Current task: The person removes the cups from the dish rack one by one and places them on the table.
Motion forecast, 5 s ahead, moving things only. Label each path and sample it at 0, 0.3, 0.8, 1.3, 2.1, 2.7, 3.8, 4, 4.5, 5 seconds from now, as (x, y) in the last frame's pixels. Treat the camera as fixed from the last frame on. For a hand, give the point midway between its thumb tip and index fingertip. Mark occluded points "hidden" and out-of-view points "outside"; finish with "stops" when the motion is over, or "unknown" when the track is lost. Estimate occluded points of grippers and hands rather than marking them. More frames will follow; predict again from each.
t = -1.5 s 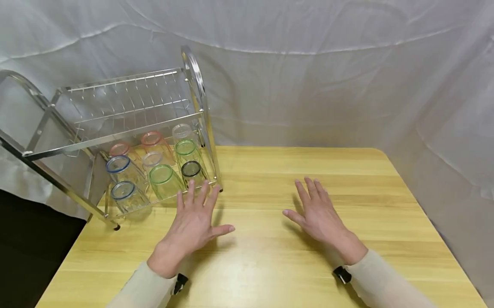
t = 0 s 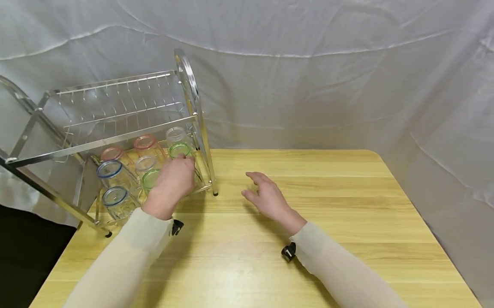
small smoky gray glass cup: (194, 176) (198, 175) (226, 184) (244, 184) (255, 189) (258, 187) (266, 162) stops
left hand: (190, 170) (193, 171) (224, 181) (241, 184) (252, 188) (250, 187) (214, 191) stops
right hand: (246, 182) (246, 180) (258, 177) (263, 176) (265, 182) (267, 179) (265, 154) (264, 155) stops

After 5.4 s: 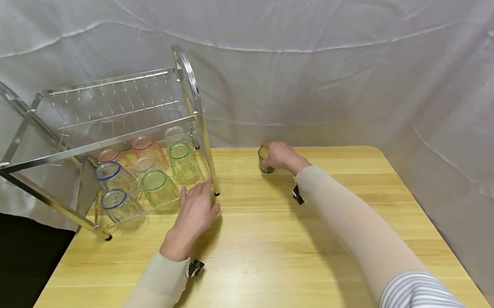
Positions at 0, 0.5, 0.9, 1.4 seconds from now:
left hand: (215, 191) (194, 160) (191, 148) (193, 158)

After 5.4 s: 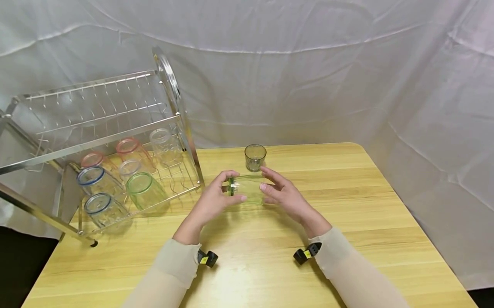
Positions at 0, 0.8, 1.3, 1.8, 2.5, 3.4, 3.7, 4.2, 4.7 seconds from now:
green transparent cup: (247, 188) (255, 189) (254, 188) (267, 178) (284, 158) (279, 155) stops
left hand: (244, 185) (252, 186) (250, 185) (210, 186) (202, 192) (204, 195) (205, 196) unknown
right hand: (261, 177) (267, 179) (266, 179) (277, 167) (284, 148) (274, 147) stops

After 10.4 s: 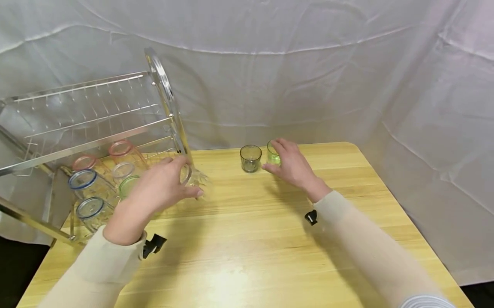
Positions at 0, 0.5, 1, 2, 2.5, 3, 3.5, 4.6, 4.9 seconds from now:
clear colorless cup: (194, 178) (227, 183) (242, 188) (248, 191) (255, 190) (277, 187) (300, 173) (302, 155) (302, 155)
left hand: (199, 179) (225, 180) (240, 188) (245, 193) (240, 191) (196, 188) (195, 189) (197, 195) unknown
right hand: (269, 154) (259, 168) (255, 179) (259, 184) (267, 183) (286, 176) (303, 164) (300, 147) (300, 147)

